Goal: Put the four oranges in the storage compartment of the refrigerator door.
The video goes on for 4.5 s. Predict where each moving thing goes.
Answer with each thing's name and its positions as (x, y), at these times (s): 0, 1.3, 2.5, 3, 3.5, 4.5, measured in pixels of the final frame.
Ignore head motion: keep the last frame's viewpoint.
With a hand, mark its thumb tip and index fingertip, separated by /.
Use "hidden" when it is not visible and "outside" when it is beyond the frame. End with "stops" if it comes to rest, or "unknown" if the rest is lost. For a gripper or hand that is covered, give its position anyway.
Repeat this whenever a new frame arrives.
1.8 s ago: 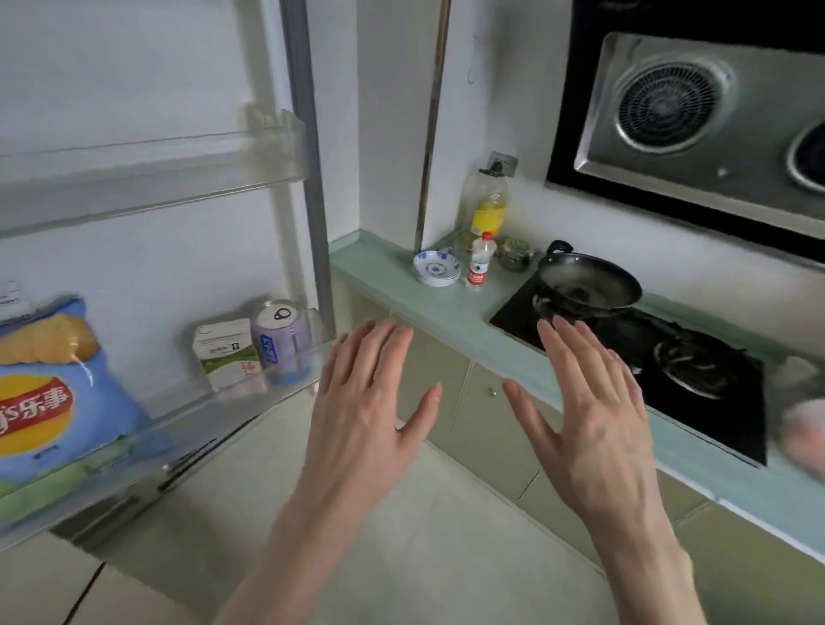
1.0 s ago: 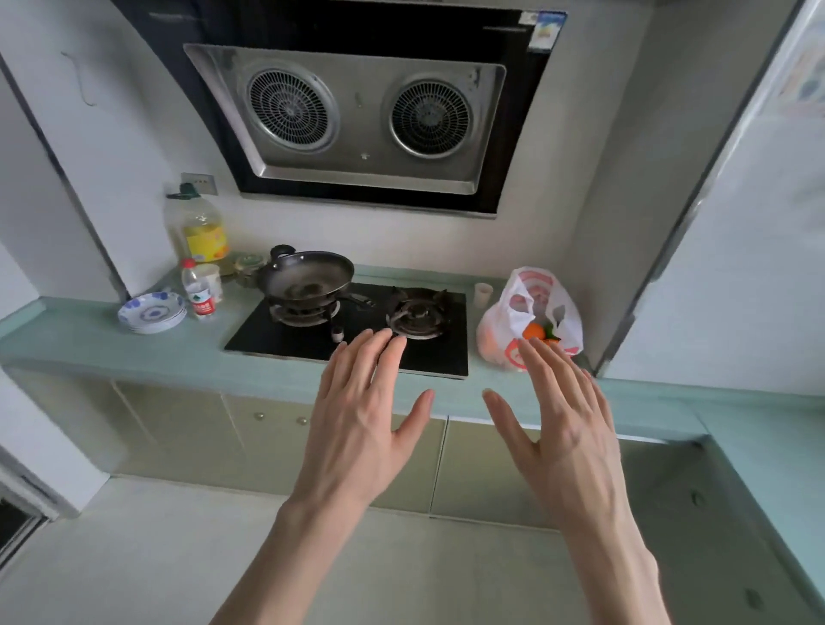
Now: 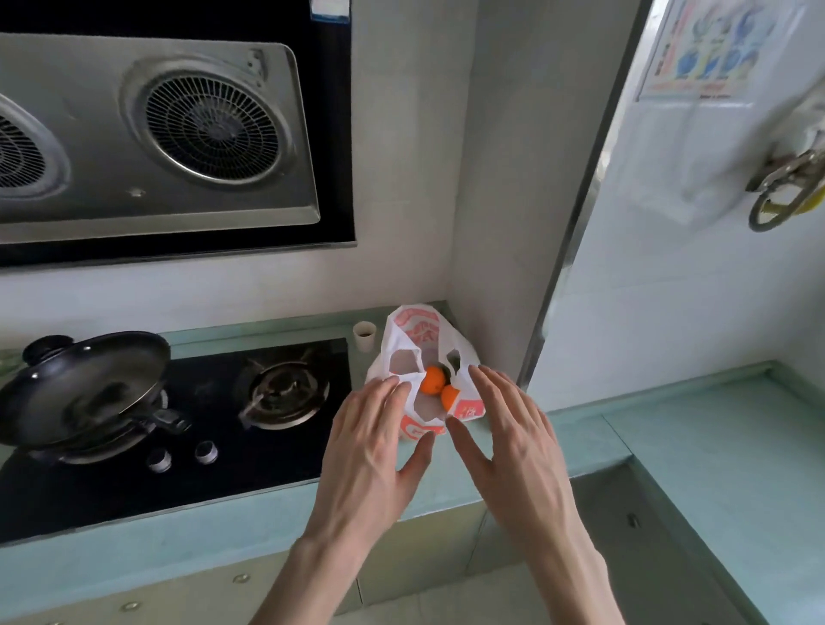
white plastic bag with red print: (423, 370) (423, 369) (424, 401) (422, 407) (425, 403) (431, 358)
orange: (432, 379) (432, 379) (392, 379) (396, 390) (399, 384) (408, 354)
orange: (450, 398) (450, 398) (428, 389) (424, 398) (421, 405) (438, 343)
left hand: (428, 430)/(404, 386) (449, 362)/(452, 366) (398, 368)/(390, 357) (400, 389)/(389, 358) (406, 381)/(397, 357) (425, 356)/(404, 329)
right hand: (450, 418)/(472, 367) (435, 317)/(430, 304) (419, 367)/(417, 352) unknown

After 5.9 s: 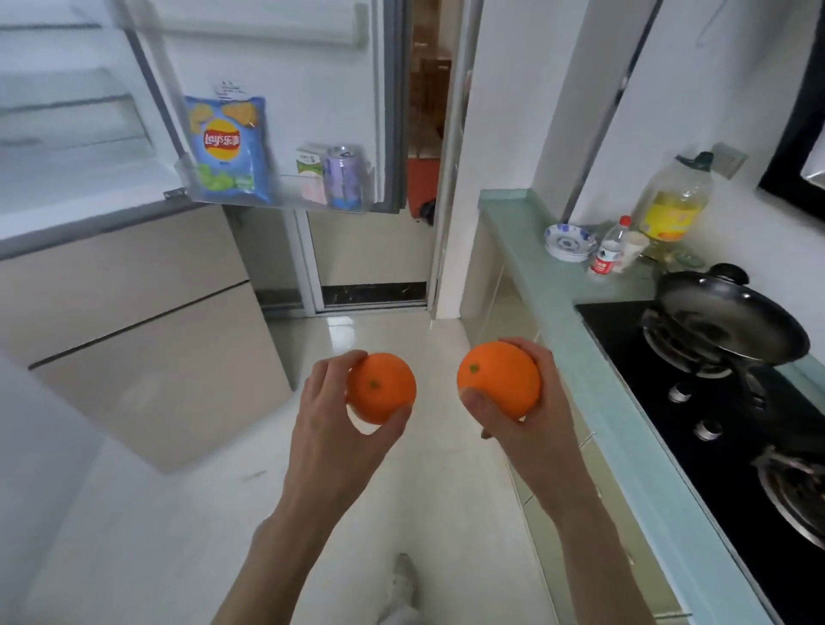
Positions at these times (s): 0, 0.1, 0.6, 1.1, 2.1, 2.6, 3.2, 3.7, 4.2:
orange: (382, 388) (356, 368) (282, 249) (247, 172) outside outside outside outside outside
orange: (499, 380) (463, 356) (368, 237) (326, 174) outside outside outside outside outside
left hand: (410, 414)/(368, 355) (385, 395)/(342, 338) (309, 268)/(270, 225) (269, 186)/(232, 155) (91, 23)/outside outside outside outside (160, 57)/(163, 32)
right hand: (465, 396)/(505, 339) (422, 375)/(466, 320) (340, 254)/(377, 212) (306, 184)/(336, 151) (109, 5)/outside outside outside outside (215, 55)/(238, 21)

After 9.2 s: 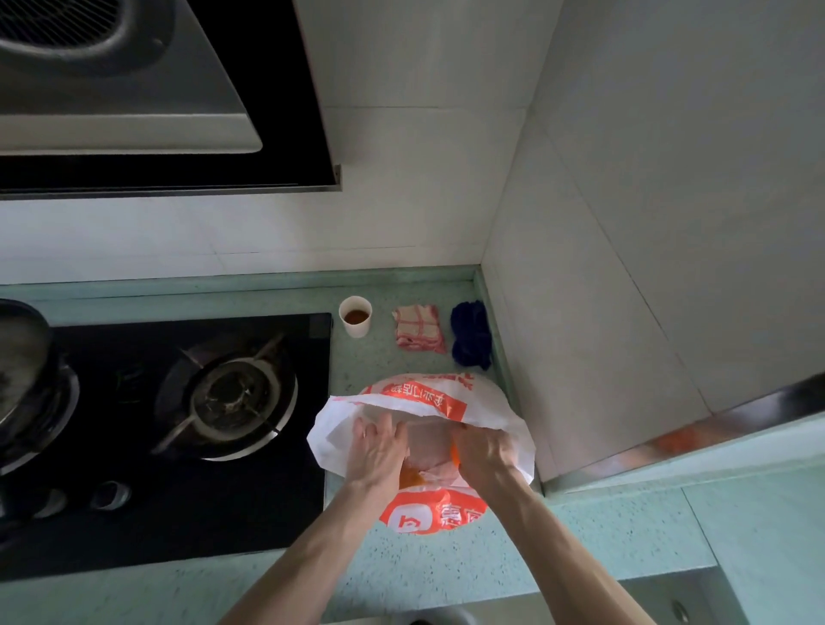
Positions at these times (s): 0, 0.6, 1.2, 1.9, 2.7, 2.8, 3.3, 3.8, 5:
orange: hidden (398, 439) (360, 429) outside hidden hidden hidden hidden hidden
orange: (460, 451) (439, 449) (448, 398) outside hidden hidden hidden hidden hidden
left hand: (379, 463)/(393, 429) (415, 461)/(401, 424) (391, 462)/(350, 396) unknown
right hand: (465, 454)/(459, 439) (427, 466)/(442, 429) (421, 431)/(461, 370) outside unknown

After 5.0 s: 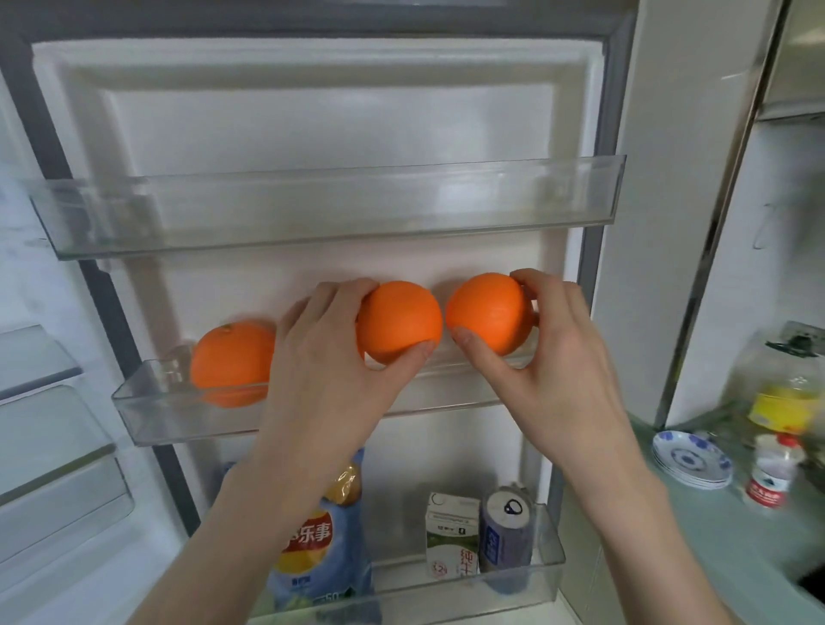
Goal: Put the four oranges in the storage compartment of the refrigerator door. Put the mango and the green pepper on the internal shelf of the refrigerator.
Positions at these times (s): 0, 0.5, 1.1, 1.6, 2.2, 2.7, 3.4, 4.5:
orange: (400, 323) (399, 338) (397, 344) (394, 345) (394, 345) hidden hidden hidden
orange: (490, 314) (478, 337) (474, 334) (469, 333) (469, 333) hidden hidden hidden
left hand: (434, 347)/(384, 286) (422, 344)/(389, 291) (413, 338)/(386, 285) (399, 416)/(395, 368) outside/(665, 610) unknown
right hand: (459, 336)/(507, 283) (460, 330)/(493, 293) (462, 328)/(493, 284) (494, 405)/(521, 348) outside unknown

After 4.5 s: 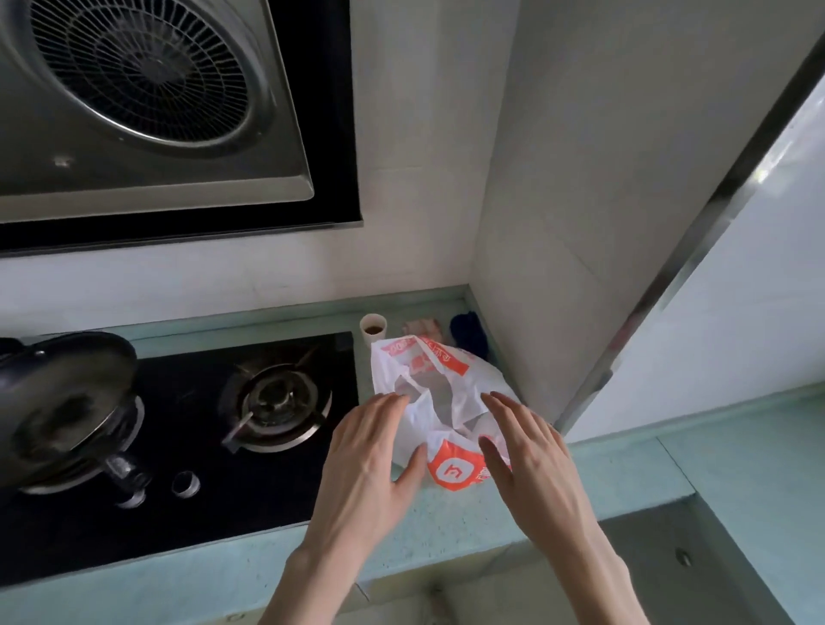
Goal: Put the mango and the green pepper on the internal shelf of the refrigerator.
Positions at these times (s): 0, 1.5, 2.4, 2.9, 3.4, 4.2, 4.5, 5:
white plastic bag with red print: (441, 406) (455, 394) (454, 409) (458, 394) (448, 394) (465, 390) (458, 390) (458, 386)
yellow mango: hidden (439, 429) (439, 429) (439, 429) (444, 438) (449, 353) (448, 343) (443, 341)
left hand: (424, 445)/(409, 399) (406, 384)/(392, 406) (413, 408)/(397, 406) (415, 424)/(418, 414) (448, 459)/(432, 431) (450, 377)/(442, 338) (447, 369)/(443, 328) (444, 371)/(440, 330)
right hand: (480, 439)/(486, 398) (467, 334)/(488, 346) (487, 396)/(482, 367) (484, 383)/(475, 360) (481, 372)/(469, 341) (488, 380)/(491, 349) (485, 398)/(480, 375) (480, 372)/(473, 349)

